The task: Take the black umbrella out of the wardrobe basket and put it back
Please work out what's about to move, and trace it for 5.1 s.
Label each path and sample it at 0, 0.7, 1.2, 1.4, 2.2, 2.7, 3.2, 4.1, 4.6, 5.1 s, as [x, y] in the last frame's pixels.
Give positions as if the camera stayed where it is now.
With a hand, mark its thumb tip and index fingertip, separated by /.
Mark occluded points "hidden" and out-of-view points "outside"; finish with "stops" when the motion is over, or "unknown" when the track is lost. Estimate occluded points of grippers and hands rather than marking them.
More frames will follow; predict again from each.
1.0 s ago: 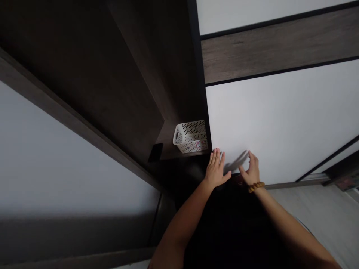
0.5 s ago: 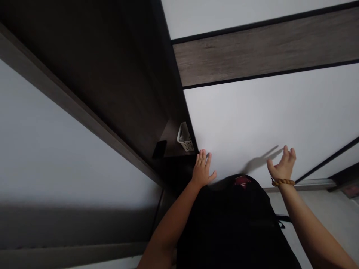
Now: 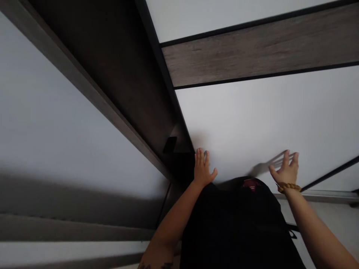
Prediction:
white sliding wardrobe door with wood stripe: [269, 97] [259, 98] [249, 99] [248, 99] [241, 99] [238, 97] [238, 97] [246, 98] [255, 95] [266, 95]
left hand: [214, 168]/[208, 152] [210, 165]/[206, 150] [204, 163]/[196, 150] [203, 163]/[193, 150] [218, 175]/[224, 189] [200, 176]/[213, 192] [203, 171]/[210, 179] [215, 162]/[203, 147] [190, 150]/[170, 146] [196, 146]/[182, 144]
right hand: [269, 165]/[287, 151] [257, 167]/[272, 152] [276, 163]/[295, 149] [273, 164]/[290, 150] [267, 173]/[271, 159] [267, 174]/[266, 193] [260, 176]/[259, 184] [245, 162]/[249, 146] [247, 158]/[252, 143] [234, 162]/[237, 146]

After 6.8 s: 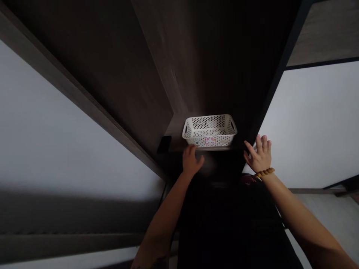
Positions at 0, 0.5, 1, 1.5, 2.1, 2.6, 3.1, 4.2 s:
white sliding wardrobe door with wood stripe: [328, 93] [337, 102] [340, 113] [340, 125] [305, 140] [305, 140] [305, 140] hidden
white perforated plastic basket: [209, 132] [209, 132] [209, 132] [209, 132] [205, 115] [196, 109] [195, 101] [196, 99]
black folded umbrella: hidden [229, 216] [218, 174] [210, 121] [210, 124] [206, 116] [204, 107] [202, 103]
left hand: [209, 156]/[204, 149] [216, 243]/[226, 208] [207, 185]/[213, 165] [203, 126]/[207, 116] [198, 126]/[193, 118] [197, 119]/[190, 114] [196, 109]/[190, 106] [195, 118]/[190, 111]
right hand: [247, 152]/[245, 139] [263, 150]/[263, 141] [272, 155]/[276, 145] [268, 162]/[275, 151] [219, 132]/[225, 121] [212, 119]/[218, 111] [209, 108]/[213, 101] [208, 104]/[213, 98]

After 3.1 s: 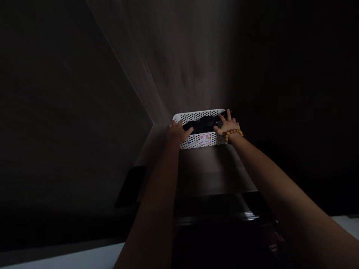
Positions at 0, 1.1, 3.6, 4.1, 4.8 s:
white perforated plastic basket: [201, 130] [198, 121] hidden hidden hidden
black folded umbrella: [204, 124] [200, 118] hidden hidden hidden
left hand: [191, 128]/[181, 122] [191, 146]/[181, 133] unknown
right hand: [214, 128]/[219, 115] [210, 119]/[216, 109] unknown

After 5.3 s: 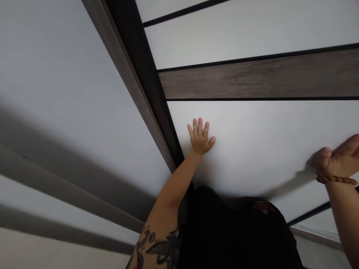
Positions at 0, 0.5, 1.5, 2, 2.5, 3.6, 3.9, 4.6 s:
white sliding wardrobe door with wood stripe: [264, 117] [264, 117] [261, 112] [261, 112] [261, 112] [261, 105] [263, 105] [272, 106]
left hand: [215, 136]/[208, 122] [214, 141]/[204, 128] [215, 157]/[206, 140] [223, 187]/[214, 159] [207, 164]/[200, 149] [217, 172]/[210, 154] [221, 175]/[215, 156] [197, 153]/[180, 147]

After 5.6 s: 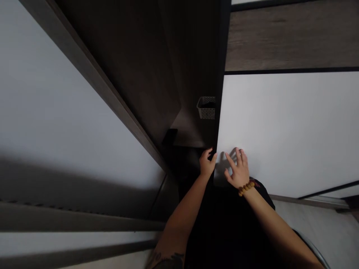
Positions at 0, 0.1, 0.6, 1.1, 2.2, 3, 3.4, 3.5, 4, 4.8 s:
white sliding wardrobe door with wood stripe: [303, 90] [303, 91] [306, 94] [297, 102] [348, 101] stops
white perforated plastic basket: [208, 108] [208, 108] [208, 108] [208, 108] [208, 108] [209, 104] [208, 109] [208, 111] [208, 125] [208, 126]
black folded umbrella: [209, 105] [209, 105] [209, 105] [209, 105] [209, 105] [209, 101] [208, 105] [208, 107] [207, 121] [215, 121]
left hand: [216, 154]/[213, 149] [218, 157]/[216, 152] [215, 182]/[217, 175] [212, 181]/[214, 177] [196, 131]/[196, 127] [198, 114]/[195, 113] [196, 119]/[195, 119] [195, 122]/[194, 122] [192, 137]/[190, 137] [211, 131]/[211, 121]
right hand: [226, 168]/[226, 153] [225, 168]/[224, 153] [229, 163]/[229, 148] [233, 169]/[238, 157] [225, 135]/[228, 130] [220, 114]/[224, 113] [221, 118]/[224, 118] [221, 121]/[224, 121] [225, 137]/[227, 136] [224, 172]/[223, 167]

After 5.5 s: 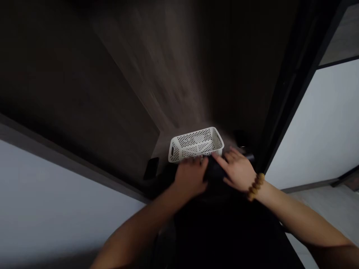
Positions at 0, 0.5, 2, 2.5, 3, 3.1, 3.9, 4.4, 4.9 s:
white sliding wardrobe door with wood stripe: [334, 105] [334, 105] [357, 100] [313, 100] [316, 99] [299, 102] [285, 116] [256, 113] [241, 112]
left hand: [203, 179]/[203, 161] outside/[231, 253] [250, 182]/[244, 160] [233, 180]/[226, 160] [232, 175]/[228, 157] [226, 174]/[221, 156] [204, 181]/[196, 166] [216, 188]/[206, 174] [220, 195]/[229, 208]
right hand: [220, 175]/[211, 154] [254, 241]/[243, 211] [230, 175]/[232, 159] [261, 163]/[271, 146] [248, 166]/[265, 146] [249, 169]/[264, 149] [279, 163]/[295, 145] [274, 177]/[277, 159] [267, 180]/[270, 163]

